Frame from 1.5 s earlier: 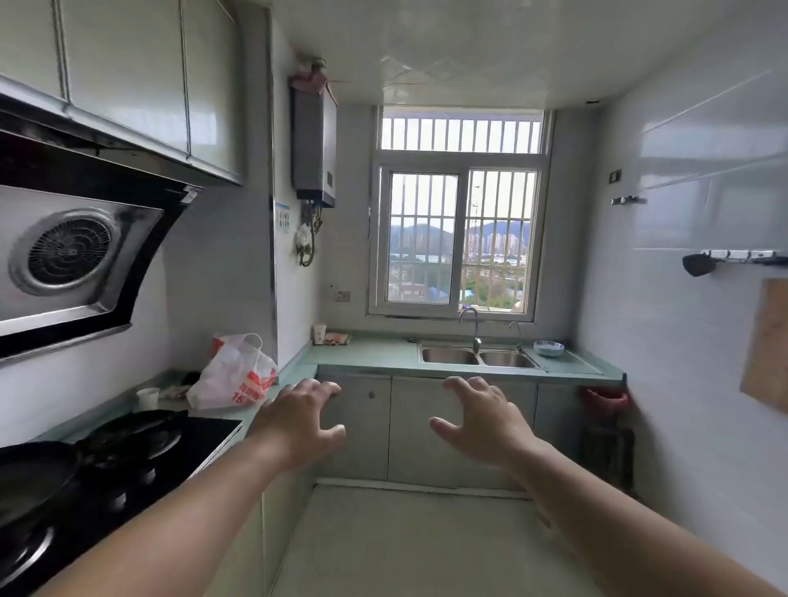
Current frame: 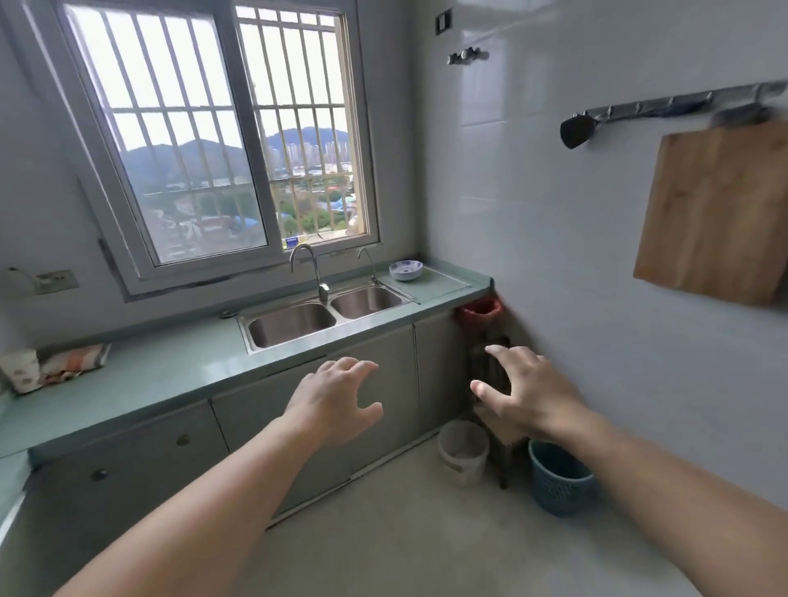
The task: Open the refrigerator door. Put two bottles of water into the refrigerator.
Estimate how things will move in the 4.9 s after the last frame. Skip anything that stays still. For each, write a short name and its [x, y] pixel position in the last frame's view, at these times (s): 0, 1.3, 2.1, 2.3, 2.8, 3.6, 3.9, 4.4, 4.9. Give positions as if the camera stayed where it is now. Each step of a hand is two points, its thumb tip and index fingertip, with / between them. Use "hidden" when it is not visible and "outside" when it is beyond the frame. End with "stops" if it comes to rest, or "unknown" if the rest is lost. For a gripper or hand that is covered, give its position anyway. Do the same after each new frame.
left hand: [382, 398]/[378, 357] [766, 313]/[781, 297] outside outside outside outside outside outside unknown
right hand: [472, 378]/[486, 343] outside outside outside outside outside outside outside unknown

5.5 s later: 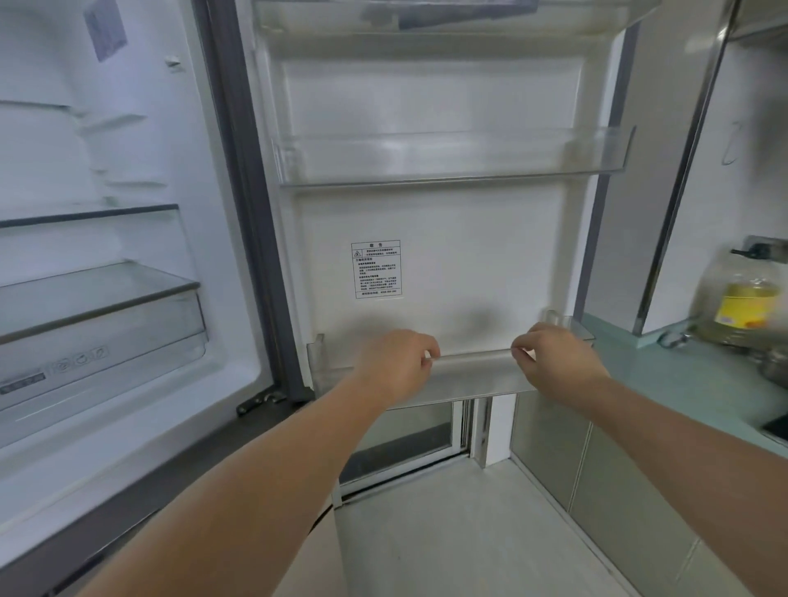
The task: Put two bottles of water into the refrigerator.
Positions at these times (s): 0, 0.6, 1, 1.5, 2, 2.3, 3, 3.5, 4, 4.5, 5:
upper refrigerator door: [433, 191] [436, 188] [442, 176] [442, 176] hidden hidden hidden hidden hidden hidden hidden
left hand: [426, 351]/[436, 350] [452, 361]/[459, 338] [662, 434]/[656, 367] outside unknown
right hand: [518, 344]/[517, 356] [536, 363]/[535, 332] outside unknown

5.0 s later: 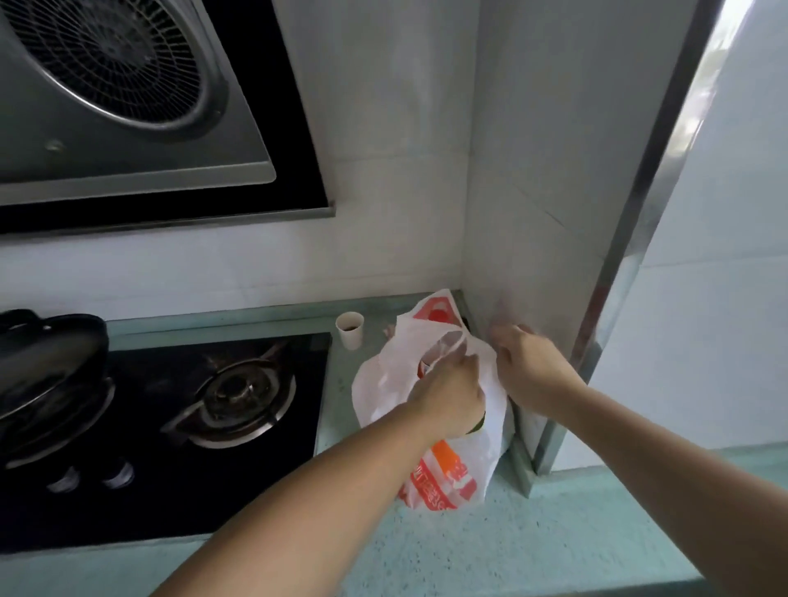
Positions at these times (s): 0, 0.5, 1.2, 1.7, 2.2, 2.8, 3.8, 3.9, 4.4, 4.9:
water bottle with red label: [429, 364] [429, 364] [434, 343] [415, 355] [405, 361] [397, 352] [350, 324] [339, 362] hidden hidden
clear unlabeled water bottle: hidden hidden hidden hidden hidden [417, 379] [449, 321] [454, 338] outside hidden
left hand: [473, 380]/[476, 350] [391, 367]/[377, 357] [449, 345]/[445, 310] [414, 345]/[416, 335] [406, 355]/[410, 342] [400, 341]/[407, 333] [372, 237]/[354, 225] [355, 239]/[328, 240] unknown
right hand: [505, 344]/[488, 335] [435, 343]/[431, 347] [460, 353]/[454, 348] [412, 399]/[411, 409] [388, 470]/[406, 459] [395, 376]/[402, 365] [427, 237]/[452, 238] [418, 246]/[441, 243] outside unknown

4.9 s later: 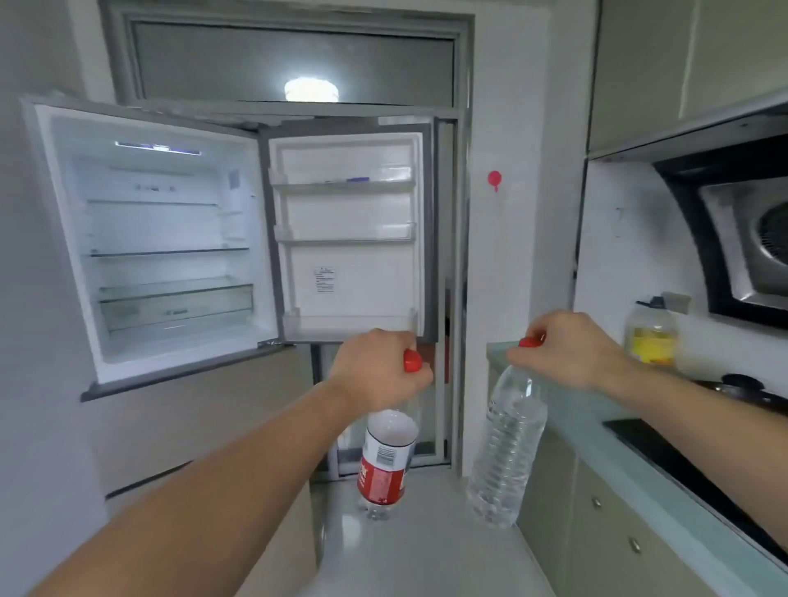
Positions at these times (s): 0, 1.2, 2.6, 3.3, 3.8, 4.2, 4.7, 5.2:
water bottle with red label: [389, 446] [177, 338] [182, 212] [183, 219] [186, 218] [186, 219] [186, 218] [180, 215]
clear unlabeled water bottle: [508, 439] [235, 335] [212, 215] [208, 220] [210, 219] [210, 220] [207, 219] [197, 212]
left hand: [425, 364]/[407, 369] [182, 303]/[170, 295] [184, 180]/[179, 170] [195, 224]/[183, 205] [197, 231]/[189, 223] [197, 230]/[185, 224] [191, 231]/[183, 222] [163, 230]/[160, 222]
right hand: [510, 352]/[529, 363] [223, 296]/[239, 299] [203, 182]/[214, 189] [195, 213]/[209, 207] [199, 233]/[211, 218] [199, 231]/[213, 225] [205, 230]/[212, 227] [189, 233]/[189, 225]

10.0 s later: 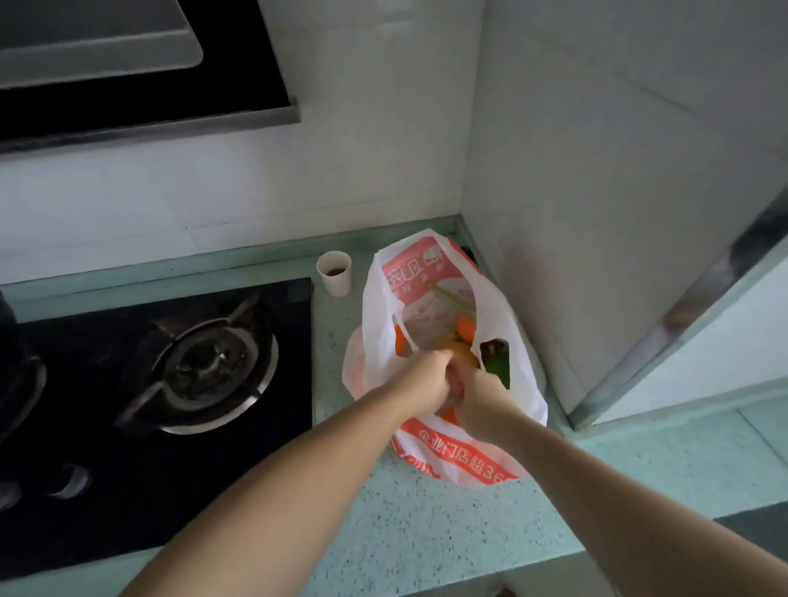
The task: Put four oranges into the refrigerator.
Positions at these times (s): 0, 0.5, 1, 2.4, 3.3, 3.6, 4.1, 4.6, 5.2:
orange: [400, 340] [395, 333] [391, 327] [417, 279] hidden hidden hidden hidden hidden
orange: [467, 327] [472, 303] [466, 324] [501, 246] hidden hidden hidden hidden hidden
left hand: [445, 372]/[456, 353] [426, 349]/[427, 319] [394, 347]/[383, 315] [462, 310]/[424, 243] unknown
right hand: [448, 393]/[447, 380] [464, 333]/[454, 310] [458, 331]/[463, 301] [493, 196]/[491, 220] unknown

